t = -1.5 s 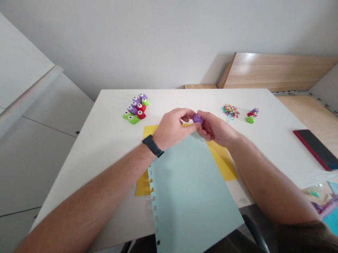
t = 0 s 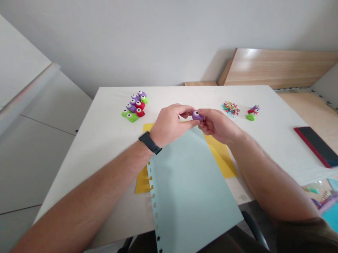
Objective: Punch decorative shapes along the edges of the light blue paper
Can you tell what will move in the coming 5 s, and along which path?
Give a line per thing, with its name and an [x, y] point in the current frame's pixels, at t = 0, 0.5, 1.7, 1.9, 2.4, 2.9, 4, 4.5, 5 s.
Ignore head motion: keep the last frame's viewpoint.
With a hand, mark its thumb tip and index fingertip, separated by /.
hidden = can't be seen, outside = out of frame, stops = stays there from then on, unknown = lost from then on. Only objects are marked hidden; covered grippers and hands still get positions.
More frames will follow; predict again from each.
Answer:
purple one-eyed craft punch: [197, 116] [197, 116] [196, 111] [192, 112] [189, 112] [190, 113] [190, 114] [192, 112] [193, 109]
left hand: [199, 122]/[198, 113] [200, 122]/[197, 113] [200, 121]/[195, 112] [199, 120]/[194, 111] [194, 120]/[195, 115] [194, 120]/[194, 109] [191, 121]/[193, 109] [190, 117]/[191, 106] [193, 115]/[193, 109]
right hand: [198, 110]/[200, 120] [196, 112]/[197, 118] [192, 115]/[197, 113] [194, 111]/[196, 113] [192, 116]/[191, 113] [191, 118]/[197, 111] [192, 121]/[196, 111] [190, 119]/[196, 112] [192, 116]/[194, 112]

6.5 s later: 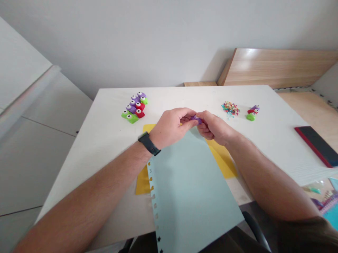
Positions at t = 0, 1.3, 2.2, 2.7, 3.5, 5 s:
left hand: [198, 122]/[200, 118] [195, 111]/[199, 117] [199, 114]/[198, 118] [201, 124]/[198, 113] [199, 125]/[200, 118] [195, 125]/[194, 121]
right hand: [196, 116]/[204, 124] [199, 106]/[204, 126] [199, 106]/[202, 127] [197, 111]/[204, 126] [197, 113]/[202, 127] [196, 119]/[198, 121]

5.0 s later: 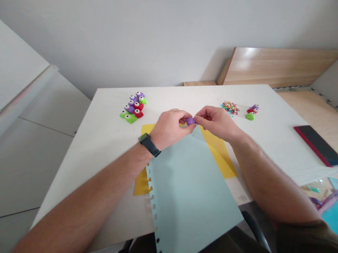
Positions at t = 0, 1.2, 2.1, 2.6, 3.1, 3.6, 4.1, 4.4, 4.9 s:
purple one-eyed craft punch: [191, 122] [194, 117] [193, 119] [202, 111] [199, 125] [202, 120] [203, 113] stops
left hand: [194, 125]/[193, 121] [196, 113]/[193, 123] [196, 110]/[193, 118] [190, 107]/[186, 110] [187, 114]/[185, 111] [183, 130]/[185, 123] stops
right hand: [195, 119]/[197, 121] [195, 114]/[191, 117] [196, 113]/[194, 120] [201, 113]/[205, 113] [199, 122]/[201, 122] [201, 121]/[203, 120] [203, 112]/[206, 112] [204, 105]/[206, 112] [204, 107]/[203, 115]

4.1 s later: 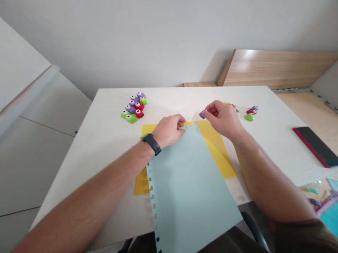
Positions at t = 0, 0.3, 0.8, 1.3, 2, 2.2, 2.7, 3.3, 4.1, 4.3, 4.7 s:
purple one-eyed craft punch: [203, 114] [201, 113] [202, 115] [204, 114] [202, 116] [202, 116] [197, 118] stops
light blue paper sheet: [189, 186] [189, 186] [189, 186] [189, 186] [187, 178] stops
left hand: [183, 131]/[185, 124] [184, 131]/[185, 125] [183, 131]/[185, 125] [184, 131]/[185, 126] [178, 124]/[179, 121] [178, 124]/[180, 122] [179, 122]/[180, 123] stops
right hand: [203, 113]/[206, 113] [204, 106]/[206, 113] [204, 108]/[203, 116] [206, 107]/[204, 115] [202, 111]/[204, 113] [199, 117]/[202, 112] [194, 121]/[193, 117] stops

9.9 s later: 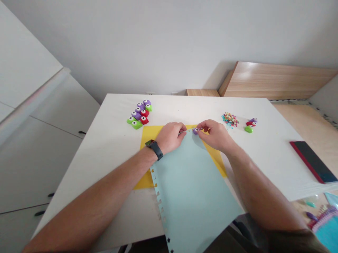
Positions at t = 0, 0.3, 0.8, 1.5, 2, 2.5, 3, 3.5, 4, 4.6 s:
purple one-eyed craft punch: [196, 131] [196, 131] [196, 131] [196, 131] [196, 131] [196, 131] [195, 131] [196, 130] [201, 127] [207, 125]
right hand: [200, 131]/[199, 129] [219, 123]/[216, 118] [229, 121]/[227, 118] [230, 120]/[229, 118] [225, 119]/[225, 117] [196, 131]/[196, 131] [197, 131]/[196, 132] [197, 131]/[196, 130] [201, 128]/[200, 127] [208, 119]/[207, 124]

